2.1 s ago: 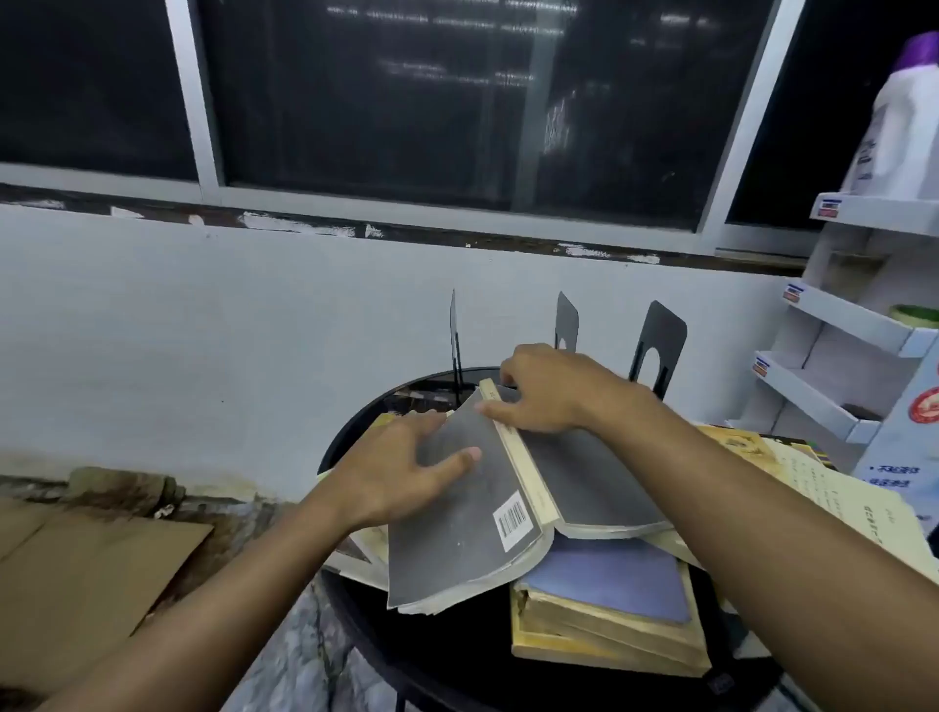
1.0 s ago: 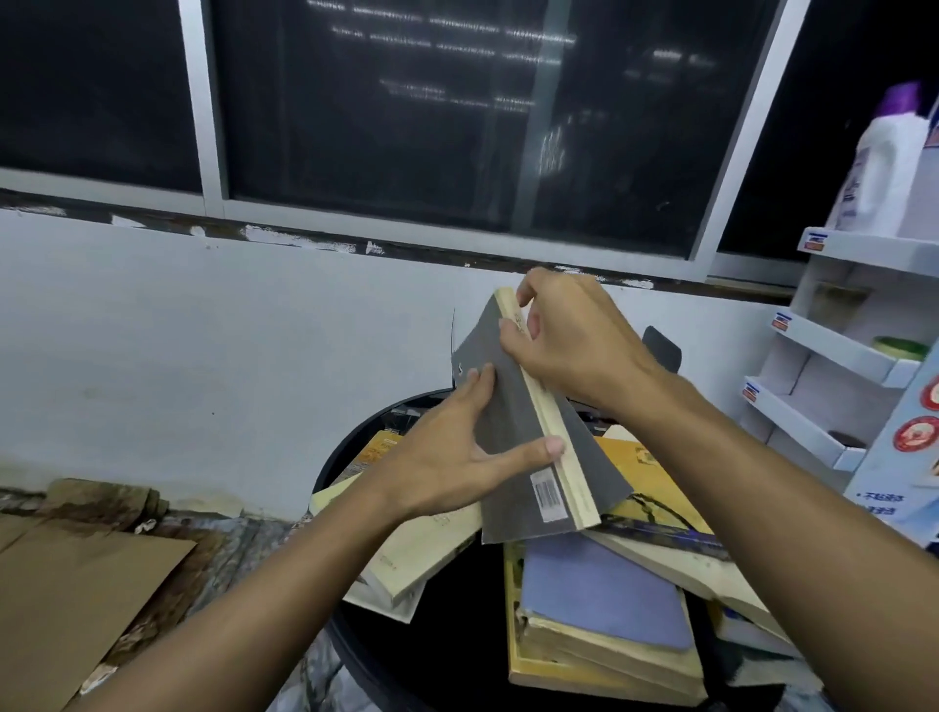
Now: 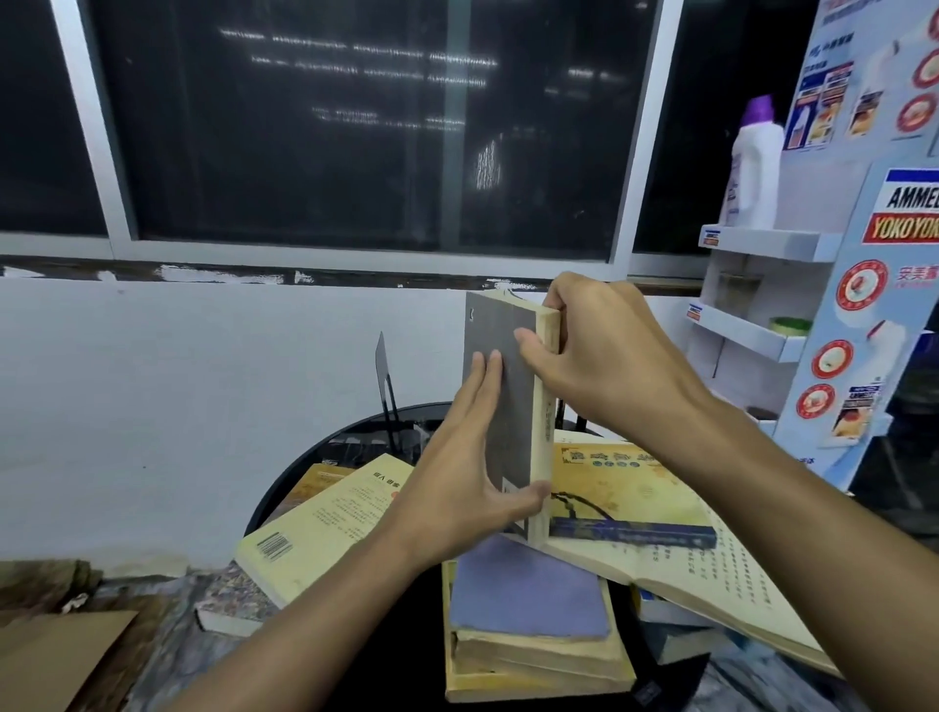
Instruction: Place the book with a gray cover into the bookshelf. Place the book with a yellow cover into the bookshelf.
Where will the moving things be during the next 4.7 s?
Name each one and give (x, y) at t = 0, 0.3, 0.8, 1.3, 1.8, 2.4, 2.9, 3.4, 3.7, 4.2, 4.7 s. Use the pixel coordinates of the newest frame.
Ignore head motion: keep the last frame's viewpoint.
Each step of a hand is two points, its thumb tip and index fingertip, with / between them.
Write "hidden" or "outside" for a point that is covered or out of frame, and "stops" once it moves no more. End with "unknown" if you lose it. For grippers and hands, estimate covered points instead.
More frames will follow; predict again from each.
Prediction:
gray paperback book: (514, 411) (474, 377) (422, 355) (410, 380) (395, 381) (398, 386) (402, 383) (431, 385) stops
yellow book with dark blue spine: (628, 492) (628, 492) (628, 492) (628, 492) (628, 492) (628, 492) (628, 492) (628, 492) (628, 492) (653, 490) (644, 430)
left hand: (557, 481)/(498, 345) (455, 410)/(437, 330) (391, 396)/(376, 338) (379, 389)/(385, 343) (382, 386)/(385, 335) (389, 394)/(401, 353) (388, 390)/(384, 339) (470, 435)/(464, 405) (526, 484)/(513, 440) (537, 541)/(523, 451) (530, 462)/(521, 373)
right hand: (517, 323)/(549, 326) (493, 295)/(515, 297) (446, 301)/(450, 296) (428, 334)/(440, 321) (395, 349)/(409, 350) (386, 366)/(383, 338) (401, 374)/(402, 329) (540, 430)/(542, 407) (622, 482)/(623, 454) (643, 543)/(632, 480) (629, 507)/(621, 450)

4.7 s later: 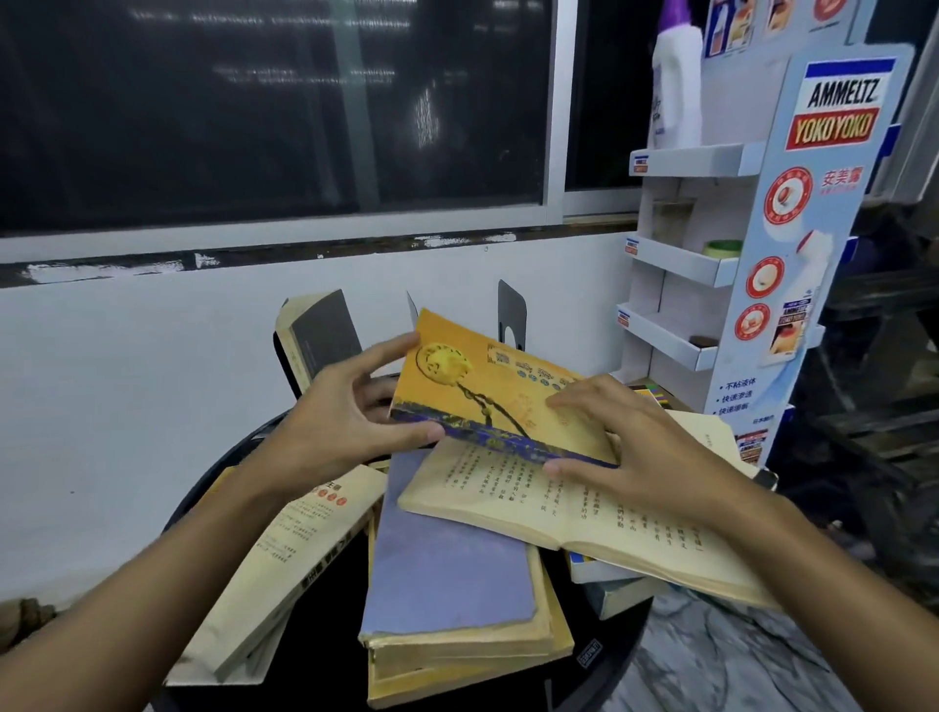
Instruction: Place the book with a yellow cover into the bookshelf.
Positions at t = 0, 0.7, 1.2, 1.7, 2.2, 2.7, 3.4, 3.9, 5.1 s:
gray paperback book: (320, 341) (320, 341) (320, 341) (320, 341) (320, 371) (312, 371) (305, 374) (309, 376) (300, 384)
yellow book with dark blue spine: (502, 393) (583, 356) (605, 351) (562, 335) (406, 319) (346, 341) (338, 368) (339, 370) (318, 377)
left hand: (437, 436)/(422, 336) (604, 410)/(576, 307) (624, 445)/(591, 360) (583, 422)/(540, 342) (310, 350)/(294, 305) (304, 362)/(292, 323) (301, 369)/(287, 310) (302, 368)/(290, 309) (308, 350)/(299, 303)
right hand: (549, 468)/(542, 405) (596, 367)/(588, 313) (595, 280)/(627, 298) (566, 258)/(595, 277) (403, 250)/(432, 258) (344, 290)/(355, 291) (323, 328)/(336, 328) (312, 346)/(320, 306) (348, 362)/(340, 320)

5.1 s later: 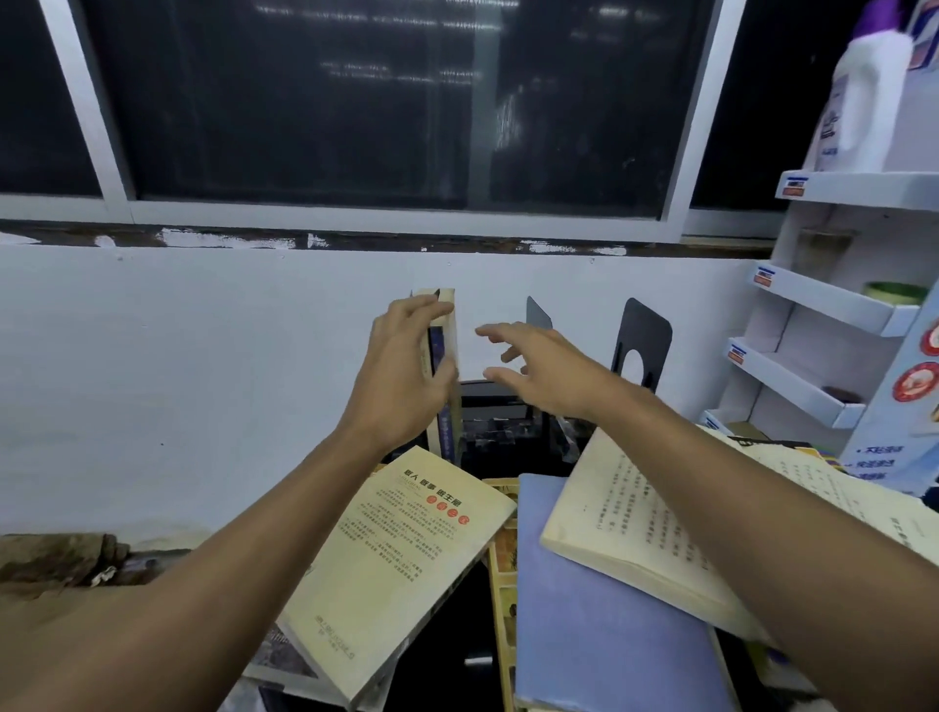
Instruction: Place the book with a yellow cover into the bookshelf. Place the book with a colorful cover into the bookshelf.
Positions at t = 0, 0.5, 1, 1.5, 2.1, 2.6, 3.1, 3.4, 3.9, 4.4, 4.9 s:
colorful blue illustrated book: (719, 536) (719, 536) (718, 538) (735, 531) (835, 543) (837, 564) (832, 572) (830, 572) (844, 510) (831, 422) (842, 429)
left hand: (453, 352)/(449, 300) (614, 434)/(599, 426) (651, 456)/(616, 477) (635, 396)/(645, 417) (876, 397)/(873, 425) (888, 574)/(854, 520) (840, 549)/(767, 488) (817, 537)/(800, 504) (825, 485)/(784, 409) (813, 437)/(812, 374) (846, 465)/(847, 407)
right hand: (485, 369)/(477, 322) (683, 433)/(670, 404) (864, 531)/(834, 498) (881, 519)/(848, 484) outside outside outside outside outside outside outside

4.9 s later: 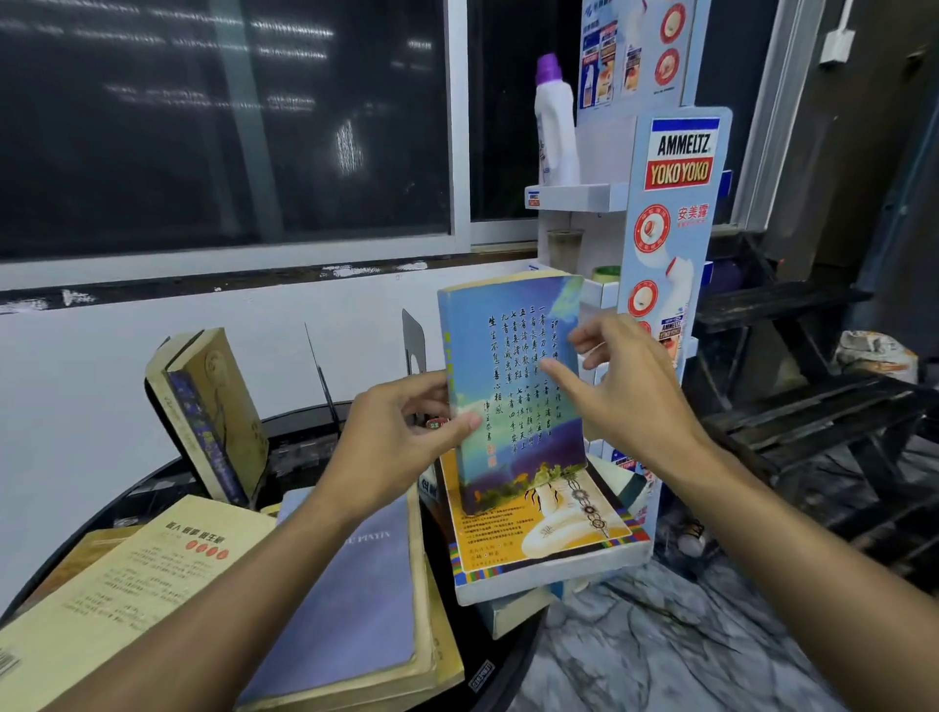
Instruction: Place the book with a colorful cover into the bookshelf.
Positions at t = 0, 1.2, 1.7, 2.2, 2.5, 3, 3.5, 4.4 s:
yellow book with dark blue spine: (217, 415) (217, 415) (209, 424) (202, 418) (195, 420) (199, 418) stops
colorful blue illustrated book: (516, 389) (492, 385) (338, 381) (268, 375) (247, 376) (251, 397) (249, 406) (240, 410)
left hand: (479, 418)/(477, 374) (466, 431)/(449, 375) (224, 401)/(205, 342) (197, 407)/(183, 350) stops
right hand: (542, 360)/(571, 339) (500, 312)/(536, 316) (320, 300)/(353, 294) (239, 298)/(264, 279) (212, 309)/(243, 293) (216, 354)/(237, 348) (205, 378)/(224, 344) (218, 409)/(190, 350)

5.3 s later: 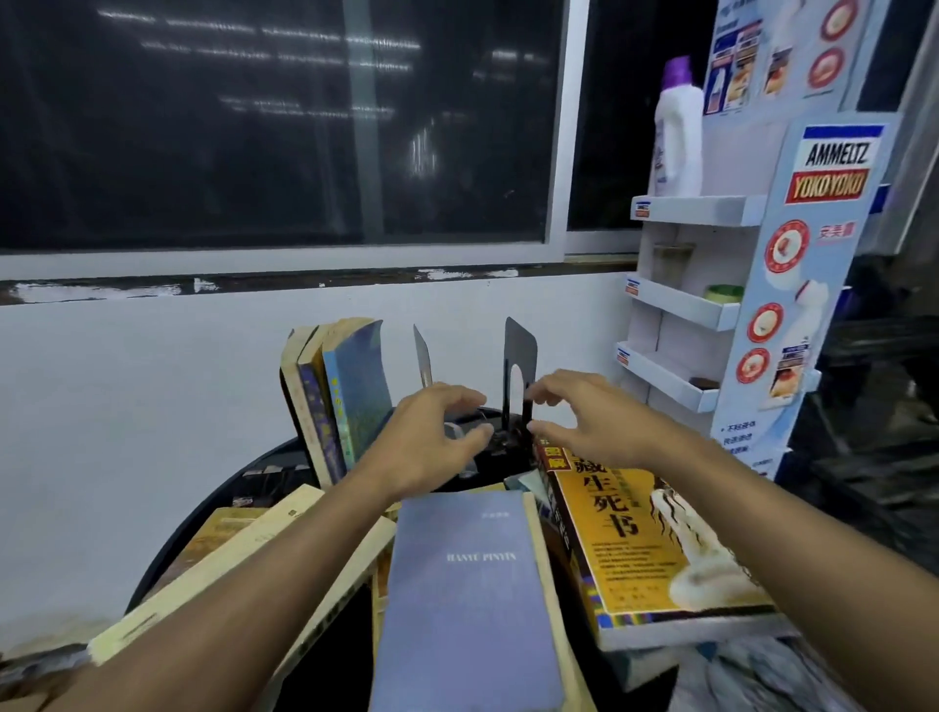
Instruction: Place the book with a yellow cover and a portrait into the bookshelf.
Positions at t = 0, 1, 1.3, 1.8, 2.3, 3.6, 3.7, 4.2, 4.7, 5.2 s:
yellow book with portrait: (653, 536) (686, 533) (685, 531) (691, 513) (694, 439) (760, 467) (782, 473) (868, 491) (720, 412) (450, 376)
left hand: (489, 421)/(487, 393) (581, 473)/(555, 476) (585, 476)/(557, 479) (585, 466)/(568, 454) (582, 392)/(560, 336) (711, 471)/(674, 407) (747, 480)/(710, 402) (816, 511)/(776, 395) (505, 389)/(493, 332) (344, 380)/(338, 332)
right hand: (527, 420)/(523, 393) (674, 467)/(681, 479) (671, 470)/(673, 480) (675, 452)/(683, 446) (700, 393)/(711, 354) (671, 384)/(716, 354) (680, 368)/(727, 339) (787, 359)/(835, 350) (682, 298)/(724, 303) (464, 283)/(496, 281)

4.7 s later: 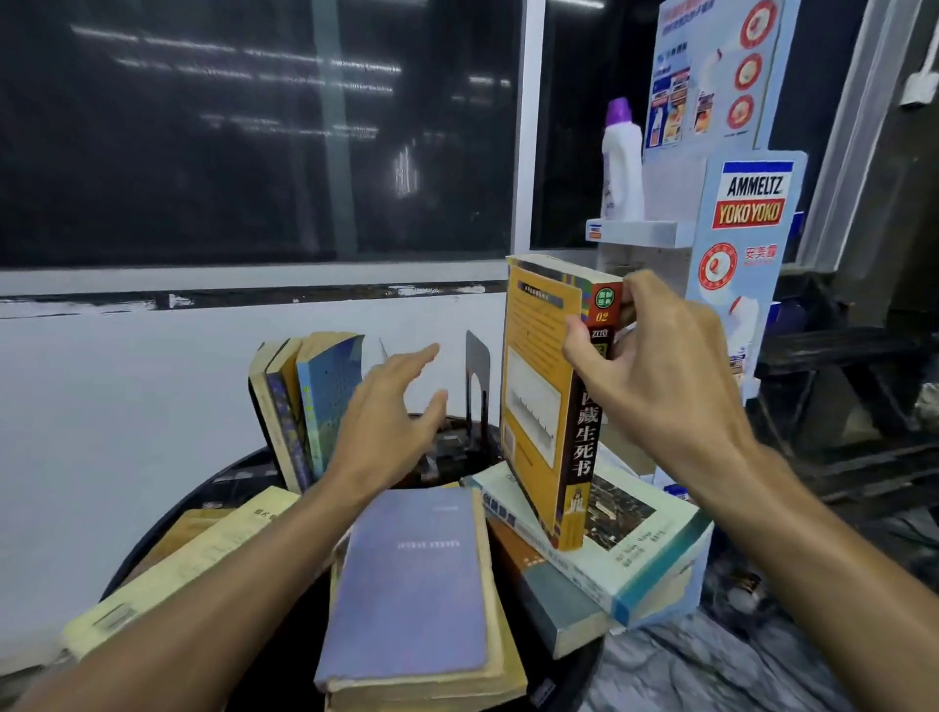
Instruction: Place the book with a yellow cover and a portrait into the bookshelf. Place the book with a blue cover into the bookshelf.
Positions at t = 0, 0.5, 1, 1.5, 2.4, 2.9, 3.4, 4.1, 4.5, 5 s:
colorful blue illustrated book: (329, 399) (327, 404) (309, 406) (295, 410) stops
yellow book with portrait: (555, 396) (399, 380) (341, 383) (317, 374) (323, 406) stops
left hand: (443, 392)/(434, 343) (304, 388)/(299, 345) (286, 396)/(282, 355) (287, 401)/(282, 355) (284, 403)/(281, 358) (287, 404)/(284, 357) (288, 403)/(284, 358) (335, 497)/(333, 460) (364, 550)/(362, 550) (375, 553)/(374, 569)
right hand: (567, 312)/(599, 317) (398, 301)/(426, 299) (332, 308)/(359, 310) (302, 314)/(326, 312) (308, 358)/(326, 356) (315, 386)/(308, 332) (317, 391)/(304, 332) (416, 474)/(425, 451) (450, 538)/(492, 549) (441, 547)/(446, 546)

